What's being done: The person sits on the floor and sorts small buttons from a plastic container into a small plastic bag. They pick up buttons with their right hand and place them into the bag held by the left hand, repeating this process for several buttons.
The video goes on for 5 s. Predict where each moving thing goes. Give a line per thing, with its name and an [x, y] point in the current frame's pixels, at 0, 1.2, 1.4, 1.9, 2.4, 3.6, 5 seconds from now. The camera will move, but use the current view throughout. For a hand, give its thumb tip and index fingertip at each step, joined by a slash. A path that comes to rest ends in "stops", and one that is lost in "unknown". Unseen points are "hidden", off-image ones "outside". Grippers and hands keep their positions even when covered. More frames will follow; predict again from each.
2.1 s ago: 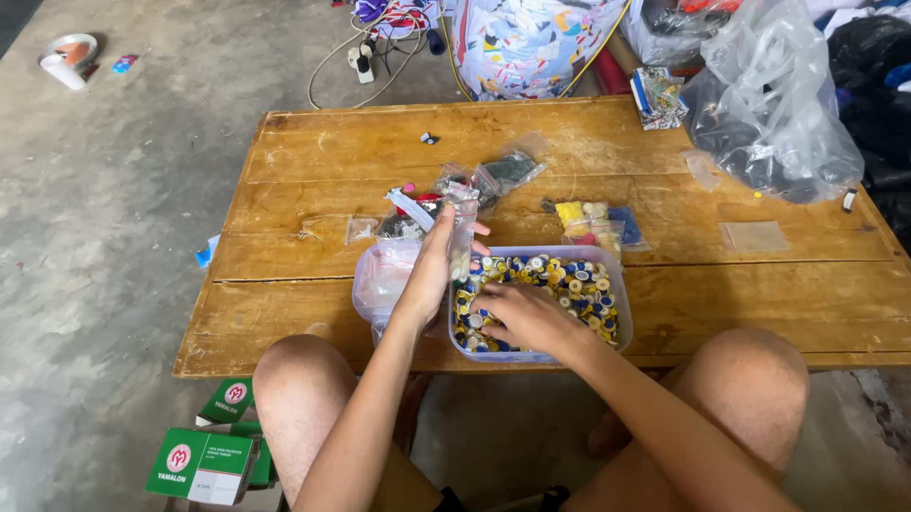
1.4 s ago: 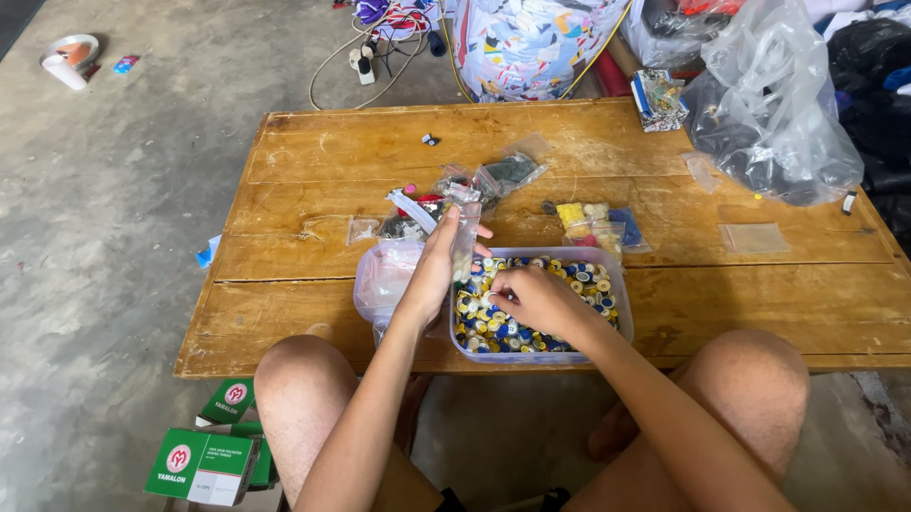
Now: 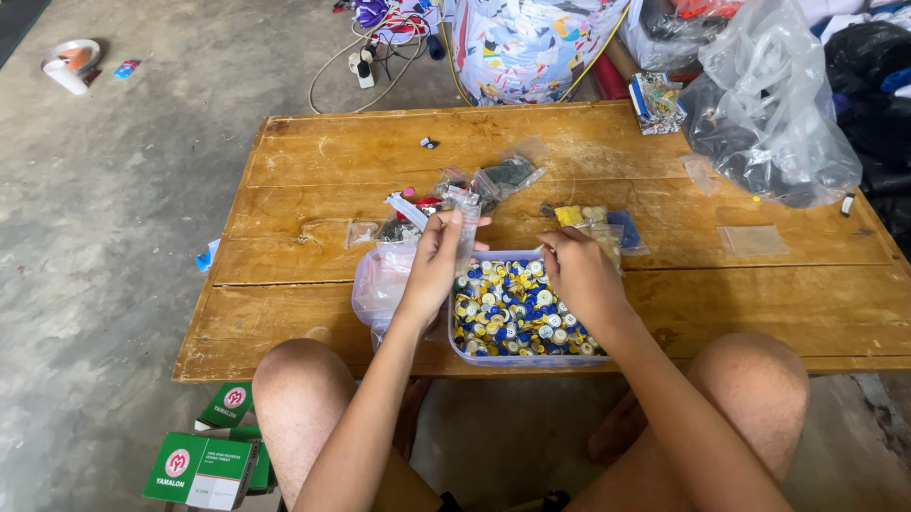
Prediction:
small clear zip bag of white buttons: [464, 236] [447, 253] [457, 252] [450, 256] [459, 260] [482, 263] [454, 224]
small white button: hidden [508, 310] [507, 313] [509, 305] hidden [504, 250] hidden
left hand: [459, 211]/[473, 218] [405, 201]/[455, 218] [463, 209]/[456, 211] [445, 211]/[468, 219] [443, 209]/[477, 229] [495, 280]/[492, 268] [462, 220]/[464, 216]
right hand: [550, 249]/[540, 237] [511, 333]/[505, 312] [512, 322]/[505, 311] [515, 312]/[509, 308] [512, 318]/[510, 314] [509, 253]/[511, 244] [555, 308]/[551, 309]

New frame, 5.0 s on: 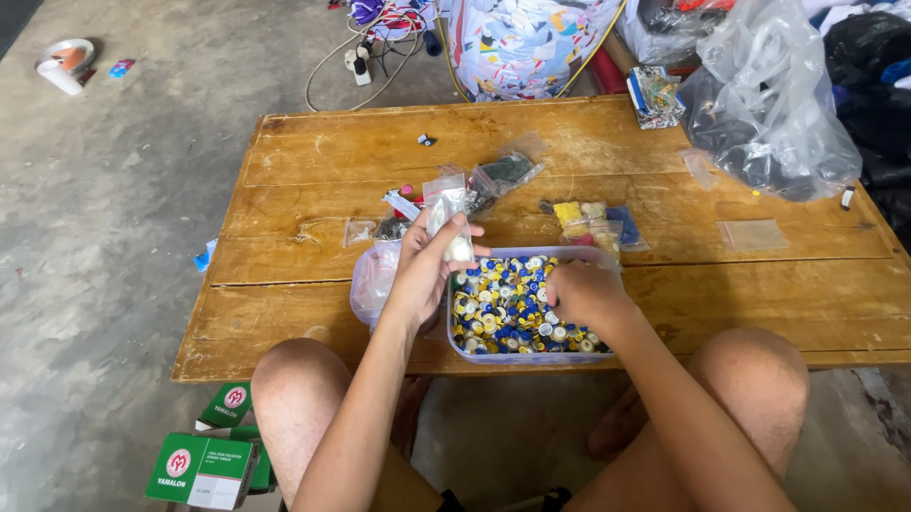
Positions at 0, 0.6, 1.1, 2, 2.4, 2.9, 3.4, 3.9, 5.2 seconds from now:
small clear zip bag of white buttons: [451, 222] [444, 218] [456, 220] [481, 243] [486, 252] [487, 245] [440, 226] [445, 227] [473, 238]
small white button: hidden hidden [553, 294] [521, 250] [516, 236] hidden hidden hidden hidden
small white button: hidden hidden hidden hidden hidden hidden hidden [508, 274] [522, 231]
left hand: [459, 218]/[461, 214] [407, 199]/[459, 210] [434, 203]/[473, 212] [500, 254]/[492, 225] [500, 267]/[498, 236] [505, 250]/[497, 222] [415, 202]/[460, 206] [420, 203]/[466, 211] [497, 234]/[492, 218]
right hand: [554, 305]/[550, 306] [559, 310]/[556, 303] [560, 285]/[559, 288] [527, 253]/[524, 245] [521, 241]/[520, 227] [533, 223]/[527, 217] [535, 276]/[541, 278] [510, 275]/[503, 269] [523, 238]/[521, 236]

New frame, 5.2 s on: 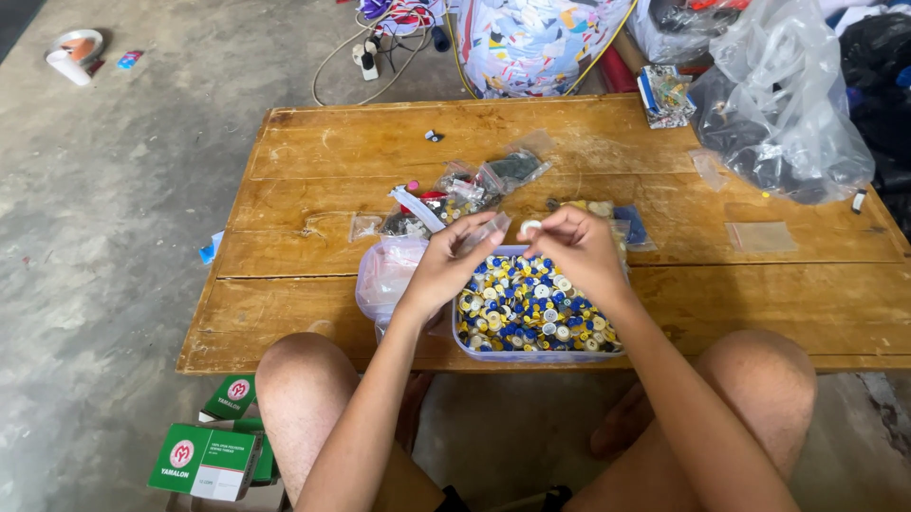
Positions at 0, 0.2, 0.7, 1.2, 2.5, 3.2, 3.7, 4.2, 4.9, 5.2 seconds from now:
small clear zip bag of white buttons: [481, 235] [492, 241] [496, 250] [486, 242] [513, 230] [507, 229] [504, 236] [471, 225] [462, 231] [476, 229]
left hand: [505, 231]/[500, 215] [517, 261]/[506, 223] [518, 269]/[517, 229] [495, 228]/[489, 208] [510, 247]/[505, 229] [506, 254]/[503, 232] [507, 255]/[504, 237] [475, 230]/[478, 223] [441, 202]/[485, 217] [478, 215]/[490, 217]
right hand: [531, 236]/[529, 234] [534, 232]/[539, 226] [523, 246]/[527, 240] [527, 237]/[531, 222] [518, 242]/[515, 237] [522, 244]/[519, 232] [519, 246]/[513, 232] [515, 263]/[509, 250] [500, 281]/[503, 280] [507, 260]/[509, 252]

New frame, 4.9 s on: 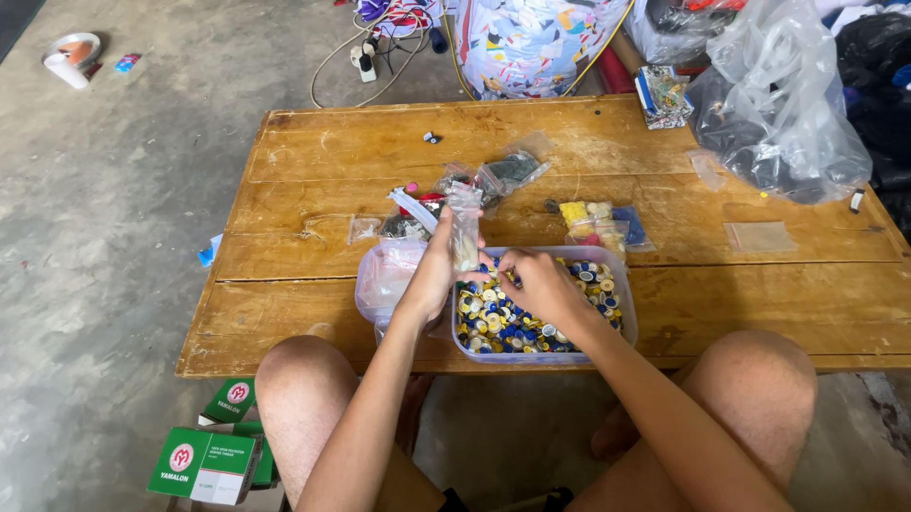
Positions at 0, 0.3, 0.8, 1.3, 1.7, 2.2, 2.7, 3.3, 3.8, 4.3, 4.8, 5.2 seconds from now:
small clear zip bag of white buttons: [464, 233] [478, 232] [498, 244] [500, 222] [497, 206] [511, 220] [501, 196] [504, 208] [502, 202] [506, 211] stops
small white button: [501, 273] [512, 260] [530, 236] [515, 212] hidden hidden hidden hidden hidden hidden hidden hidden
left hand: [443, 205]/[487, 220] [479, 218]/[491, 219] [511, 257]/[493, 236] [523, 233]/[524, 220] [527, 221]/[524, 202] [520, 194]/[541, 218] [499, 172]/[521, 185] [515, 217]/[520, 192] [510, 219]/[516, 185] [515, 227]/[520, 195] stops
right hand: [501, 283]/[504, 282] [508, 263]/[511, 254] [533, 241]/[534, 230] [521, 210]/[517, 200] [511, 204]/[505, 204] [530, 189]/[524, 178] [522, 285]/[517, 265] [530, 285]/[530, 271] [530, 296]/[527, 277] stops

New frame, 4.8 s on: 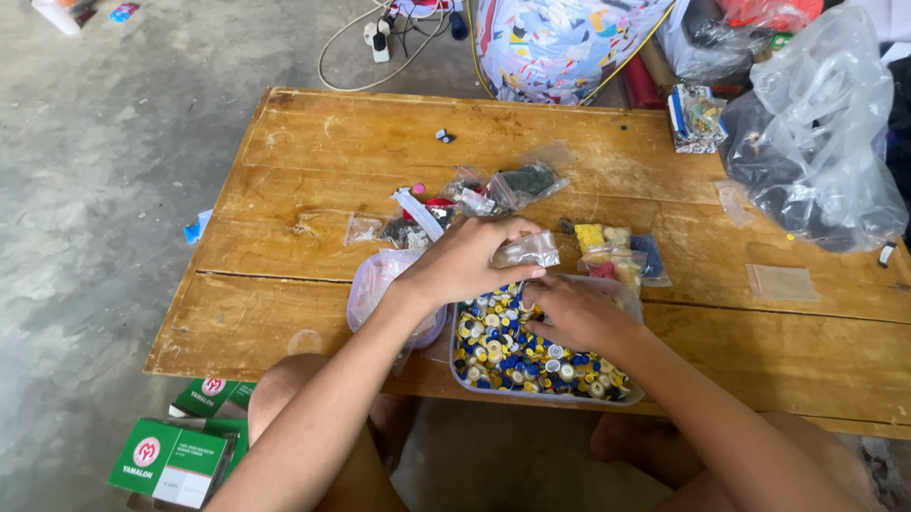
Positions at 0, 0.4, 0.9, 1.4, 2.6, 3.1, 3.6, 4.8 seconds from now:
small clear zip bag of white buttons: [527, 252] [524, 250] [519, 244] [520, 246] [518, 246] [517, 253] [516, 253] [499, 205]
left hand: [535, 273]/[541, 232] [532, 270]/[539, 231] [526, 263]/[532, 225] [529, 266]/[534, 228] [529, 265]/[531, 229] [527, 269]/[531, 232] [523, 268]/[529, 232] [496, 178]/[520, 186]
right hand: [530, 329]/[533, 310] [534, 329]/[530, 308] [535, 326]/[536, 315] [536, 325]/[538, 315] [534, 314]/[536, 316] [540, 312]/[541, 310] [499, 322]/[499, 317] [484, 313]/[484, 305]

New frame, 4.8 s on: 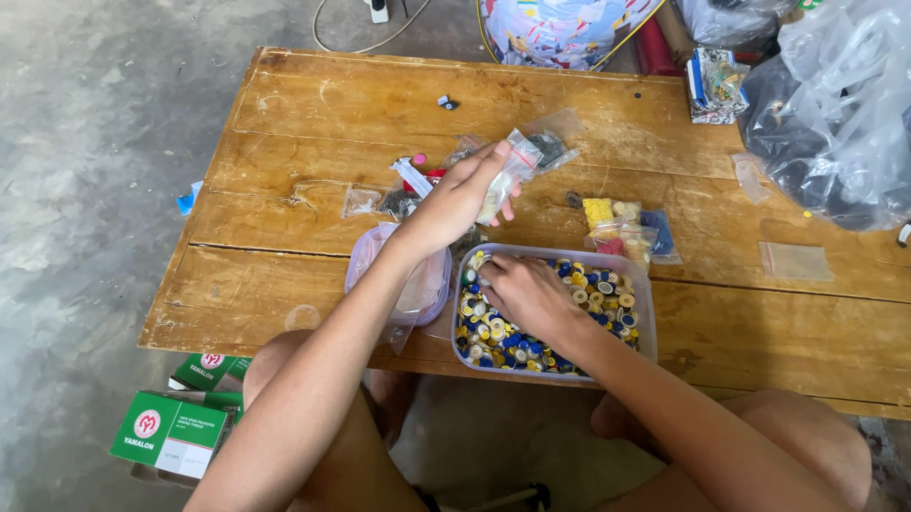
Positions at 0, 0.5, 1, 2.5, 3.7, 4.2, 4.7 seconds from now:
small clear zip bag of white buttons: [507, 176] [512, 179] [516, 182] [521, 180] [542, 218] [573, 193] [569, 196]
left hand: [506, 147]/[529, 157] [510, 155]/[532, 164] [515, 161]/[536, 170] [536, 179]/[546, 173] [569, 238]/[574, 182] [569, 234]/[571, 198] [562, 229]/[560, 189]
right hand: [488, 291]/[488, 283] [491, 275]/[484, 271] [481, 287]/[471, 275] [484, 295]/[478, 281] [568, 226]/[560, 204] [610, 195]/[620, 185] [612, 202]/[618, 190]

